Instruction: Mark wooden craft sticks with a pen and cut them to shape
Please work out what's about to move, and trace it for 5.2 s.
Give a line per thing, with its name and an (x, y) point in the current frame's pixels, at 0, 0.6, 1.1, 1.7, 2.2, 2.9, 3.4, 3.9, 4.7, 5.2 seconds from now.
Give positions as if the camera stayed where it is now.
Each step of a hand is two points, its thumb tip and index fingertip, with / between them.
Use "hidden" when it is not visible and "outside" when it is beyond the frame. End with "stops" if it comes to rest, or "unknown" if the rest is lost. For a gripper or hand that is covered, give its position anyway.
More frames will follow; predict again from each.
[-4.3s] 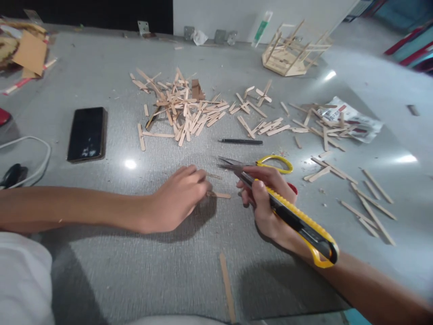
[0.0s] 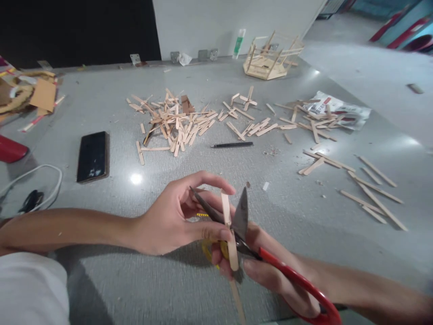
scissors with red and yellow handles: hidden (246, 251) (248, 246) (246, 237) (245, 228) (242, 229) stops
notched wooden craft stick: (229, 231) (229, 230) (229, 223) (230, 207) (231, 201) (231, 202) (229, 204) (234, 202) stops
left hand: (239, 244)/(232, 195) (237, 241)/(224, 198) (233, 214)/(231, 190) (246, 246)/(212, 252) (241, 238)/(229, 233) (240, 233)/(226, 235) (232, 223)/(218, 240) (230, 220)/(209, 238) (235, 225)/(204, 239) (244, 225)/(211, 238)

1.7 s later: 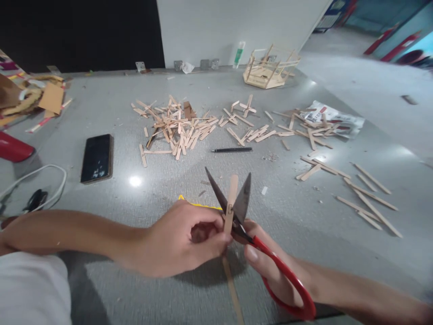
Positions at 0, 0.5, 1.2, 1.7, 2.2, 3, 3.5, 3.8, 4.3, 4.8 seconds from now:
scissors with red and yellow handles: (245, 237) (244, 229) (241, 230) (240, 232) (242, 231) (241, 231) (241, 230) (242, 232) (242, 238) (243, 247)
notched wooden craft stick: (230, 209) (231, 203) (230, 204) (229, 206) (234, 204) (233, 204) (232, 202) (233, 203) (231, 193) (238, 218)
left hand: (244, 246)/(212, 252) (240, 238)/(229, 234) (239, 233)/(226, 236) (232, 223)/(218, 241) (230, 220)/(209, 238) (234, 226)/(205, 238) (243, 225)/(211, 237) (233, 217)/(217, 240) (223, 213)/(200, 234) (229, 243)/(197, 248)
right hand: (244, 251)/(212, 239) (236, 230)/(233, 251) (235, 231)/(224, 257) (233, 235)/(233, 258) (237, 238)/(236, 256) (230, 244)/(232, 258) (237, 247)/(232, 260) (240, 260)/(214, 237) unknown

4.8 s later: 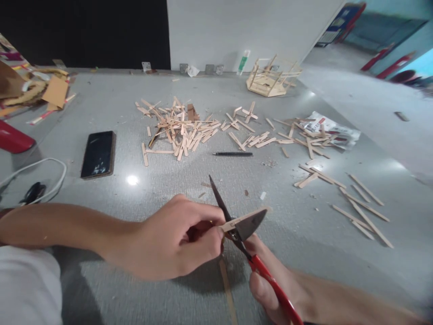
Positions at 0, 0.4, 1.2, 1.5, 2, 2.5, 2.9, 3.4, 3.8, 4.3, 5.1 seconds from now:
scissors with red and yellow handles: (244, 248) (245, 256) (247, 251) (248, 250) (244, 250) (242, 248) (241, 247) (242, 225) (274, 196) (264, 201) (254, 217)
notched wooden craft stick: (240, 220) (244, 229) (245, 224) (244, 224) (235, 219) (232, 219) (234, 217) (219, 179) (216, 195) (229, 206) (219, 208)
left hand: (231, 244)/(198, 248) (219, 254)/(198, 262) (230, 241)/(208, 261) (237, 241)/(211, 263) (239, 244)/(210, 275) (241, 247)/(205, 268) (249, 252)/(211, 277) (236, 209)/(222, 238) (221, 200)/(224, 210) (209, 192)/(228, 183) (219, 211)/(219, 216)
right hand: (250, 294)/(203, 246) (224, 272)/(205, 241) (236, 265)/(209, 262) (239, 261)/(217, 269) (235, 257)/(208, 264) unknown

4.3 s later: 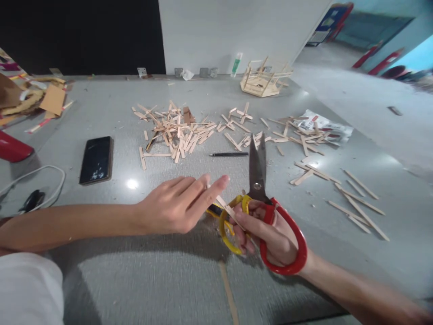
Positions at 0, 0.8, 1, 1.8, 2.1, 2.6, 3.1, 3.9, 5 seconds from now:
yellow and black utility knife: (214, 209) (214, 209) (214, 209) (209, 217) stops
scissors with red and yellow handles: (259, 200) (251, 216) (249, 216) (241, 220) (237, 225) (235, 226) (239, 214) (255, 219) (276, 206)
notched wooden craft stick: (225, 206) (216, 209) (217, 211) (217, 212) (214, 214) (213, 215) (213, 211) (214, 206) (219, 211)
left hand: (205, 192)/(223, 183) (216, 211)/(217, 216) (217, 213)/(214, 219) (211, 206)/(211, 203) (207, 208)/(212, 203) (202, 214)/(211, 207) (200, 214)/(211, 217) (238, 218)/(226, 225) (226, 217)/(222, 216)
right hand: (230, 210)/(237, 237) (220, 217)/(221, 227) (221, 219)/(222, 230) (219, 217)/(221, 225) (213, 224)/(218, 232) (213, 222)/(222, 237) (213, 217)/(219, 227) (221, 216)/(222, 230) (231, 212)/(234, 212)

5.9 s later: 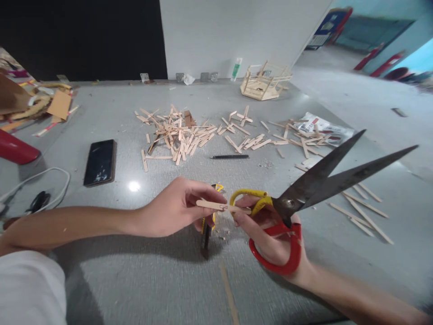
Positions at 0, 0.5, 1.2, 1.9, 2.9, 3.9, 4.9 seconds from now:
scissors with red and yellow handles: (281, 210) (277, 211) (273, 210) (274, 203) (287, 203) (237, 228) (239, 237)
notched wooden craft stick: (223, 207) (226, 213) (225, 215) (228, 211) (230, 205) (219, 160) (229, 211)
left hand: (224, 213)/(228, 210) (221, 216)/(226, 216) (218, 218)/(226, 219) (231, 212)/(223, 222) (228, 208)/(215, 223) (204, 176)/(195, 182) (232, 203)/(224, 210)
right hand: (234, 211)/(237, 209) (231, 212)/(234, 220) (236, 211)/(239, 227) (240, 204)/(243, 221) (240, 204)/(237, 206) (242, 252)/(220, 236) (231, 244)/(218, 241)

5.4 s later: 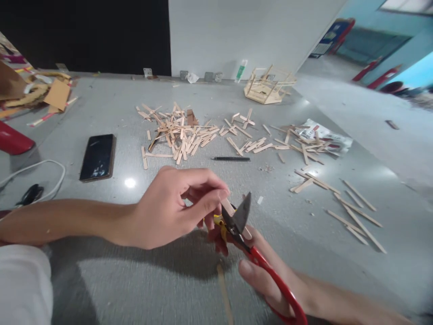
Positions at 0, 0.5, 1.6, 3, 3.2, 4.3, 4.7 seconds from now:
scissors with red and yellow handles: (242, 241) (243, 240) (243, 250) (245, 250) (244, 249) (242, 240) (253, 242)
notched wooden craft stick: (235, 217) (239, 215) (236, 228) (234, 232) (234, 226) (242, 222) (260, 223)
left hand: (230, 193)/(225, 206) (226, 197)/(221, 213) (229, 204)/(229, 219) (234, 215)/(227, 230) (232, 212)/(224, 226) (233, 206)/(221, 218) (241, 215)/(224, 222)
right hand: (238, 269)/(214, 244) (239, 255)/(218, 223) (237, 281)/(214, 250) (226, 258)/(220, 256) unknown

